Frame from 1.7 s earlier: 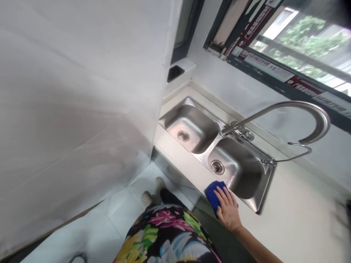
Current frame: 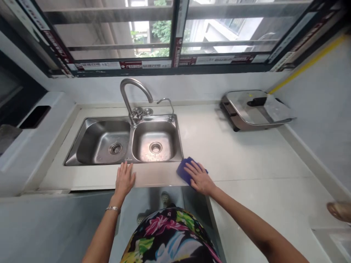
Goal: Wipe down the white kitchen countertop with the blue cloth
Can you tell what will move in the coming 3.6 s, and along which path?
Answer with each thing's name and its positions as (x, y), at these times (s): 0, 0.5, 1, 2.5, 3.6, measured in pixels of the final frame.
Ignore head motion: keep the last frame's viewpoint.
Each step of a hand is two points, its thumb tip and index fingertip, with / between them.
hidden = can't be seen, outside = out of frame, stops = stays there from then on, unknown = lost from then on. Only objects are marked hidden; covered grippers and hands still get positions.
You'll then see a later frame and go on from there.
blue cloth: (188, 170) (217, 160) (184, 145) (183, 170) (246, 202)
left hand: (133, 173)/(131, 165) (128, 167)/(125, 161) (129, 167)/(125, 162) (164, 162)/(167, 154) (187, 172)/(188, 162)
right hand: (192, 180)/(185, 169) (211, 166)/(214, 154) (177, 154)/(176, 145) (173, 176)/(181, 166) (240, 207)/(248, 198)

